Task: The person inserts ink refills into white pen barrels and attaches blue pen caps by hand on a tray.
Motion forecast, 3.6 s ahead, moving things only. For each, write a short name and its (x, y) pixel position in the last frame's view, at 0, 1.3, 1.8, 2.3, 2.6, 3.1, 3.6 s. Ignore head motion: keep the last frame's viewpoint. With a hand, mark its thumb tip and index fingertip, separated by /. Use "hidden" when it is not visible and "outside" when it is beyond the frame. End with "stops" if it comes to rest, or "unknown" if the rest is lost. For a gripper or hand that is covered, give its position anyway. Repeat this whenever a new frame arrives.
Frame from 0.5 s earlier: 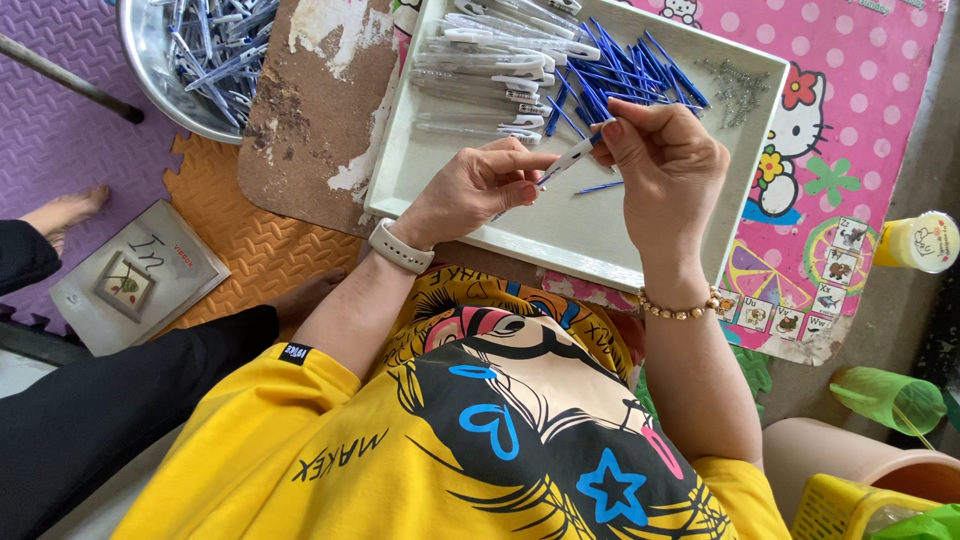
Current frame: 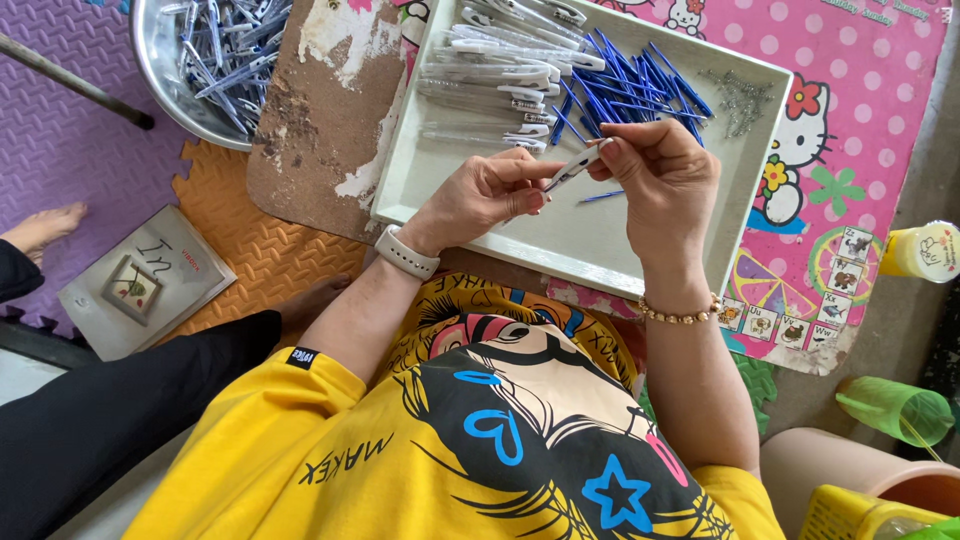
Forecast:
white and clear pen with blue refill: (552, 181) (552, 197) (552, 196) (551, 198) stops
right hand: (603, 142)/(607, 132) (606, 155)/(593, 145) (617, 157)/(610, 150) (617, 148)/(616, 153) (615, 151)/(616, 160) (616, 156)/(613, 159) (621, 160)/(613, 159)

